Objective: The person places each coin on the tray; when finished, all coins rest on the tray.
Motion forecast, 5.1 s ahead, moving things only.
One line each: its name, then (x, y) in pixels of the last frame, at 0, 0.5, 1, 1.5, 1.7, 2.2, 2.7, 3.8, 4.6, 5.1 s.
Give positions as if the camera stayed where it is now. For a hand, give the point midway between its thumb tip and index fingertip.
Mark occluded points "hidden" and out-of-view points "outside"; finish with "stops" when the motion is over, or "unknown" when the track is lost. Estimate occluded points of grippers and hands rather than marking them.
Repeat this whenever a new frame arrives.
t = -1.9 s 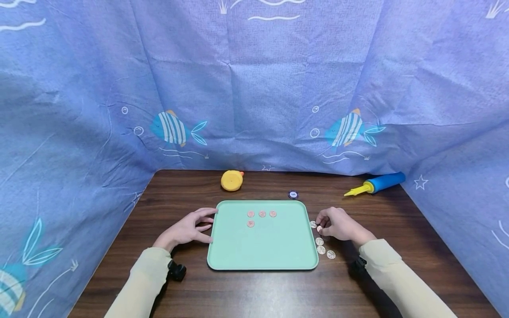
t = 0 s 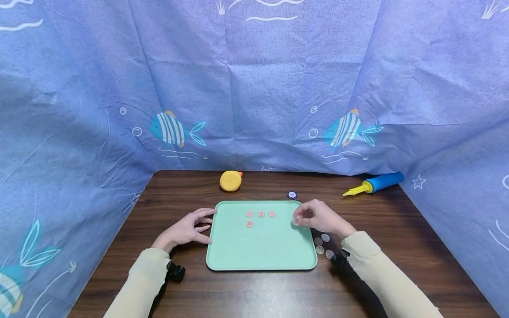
copper coin: (296, 222) (279, 222) (266, 225) (263, 224) stops
right hand: (295, 223) (277, 224) (266, 228) (262, 227) (261, 226) (260, 226) (260, 225) (301, 218) (311, 225) (311, 226)

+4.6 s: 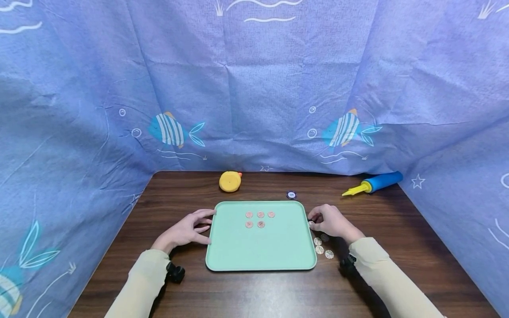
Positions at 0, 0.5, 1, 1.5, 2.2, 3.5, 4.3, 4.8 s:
silver coin: (311, 224) (311, 224) (310, 224) (314, 224) (313, 220) (278, 221) (273, 223) (271, 225)
right hand: (310, 225) (311, 226) (312, 226) (313, 225) (312, 221) (279, 222) (273, 225) (272, 225)

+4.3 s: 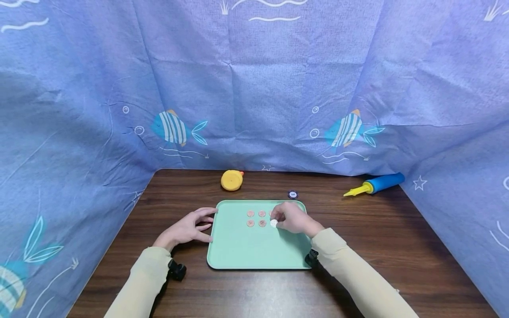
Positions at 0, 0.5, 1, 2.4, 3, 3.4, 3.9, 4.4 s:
right hand: (275, 224) (274, 225) (274, 225) (315, 223) (325, 240) stops

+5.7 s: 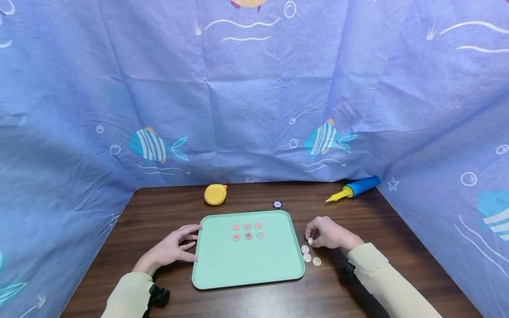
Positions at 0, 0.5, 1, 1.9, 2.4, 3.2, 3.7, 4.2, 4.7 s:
silver coin: (310, 241) (310, 240) (305, 231) (252, 238) (238, 243) (236, 247) stops
right hand: (312, 245) (311, 242) (305, 232) (251, 239) (238, 246) (234, 249) (251, 240) (287, 224) (303, 242)

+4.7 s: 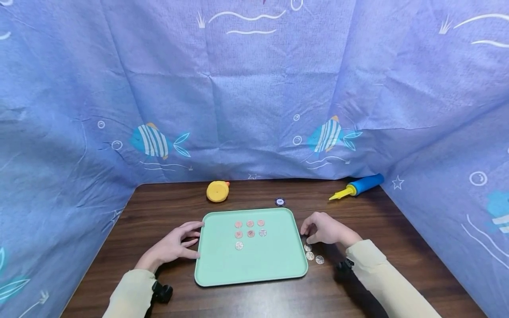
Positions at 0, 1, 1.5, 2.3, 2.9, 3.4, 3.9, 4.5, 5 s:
silver coin: (308, 247) (309, 245) (308, 245) (307, 243) (309, 242) (296, 229) (265, 239) (252, 242) (252, 243)
right hand: (306, 241) (310, 247) (311, 246) (310, 246) (311, 244) (295, 232) (267, 242) (253, 246) (249, 245)

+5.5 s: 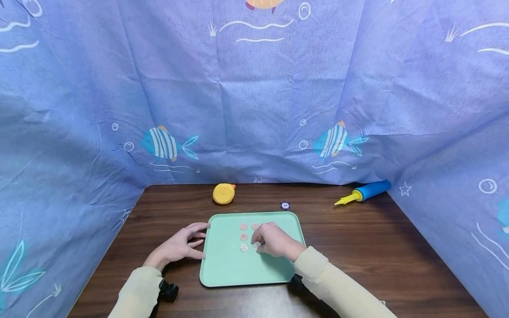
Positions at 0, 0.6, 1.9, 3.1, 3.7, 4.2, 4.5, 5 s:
right hand: (254, 249) (254, 249) (274, 243) (312, 250) (312, 260) stops

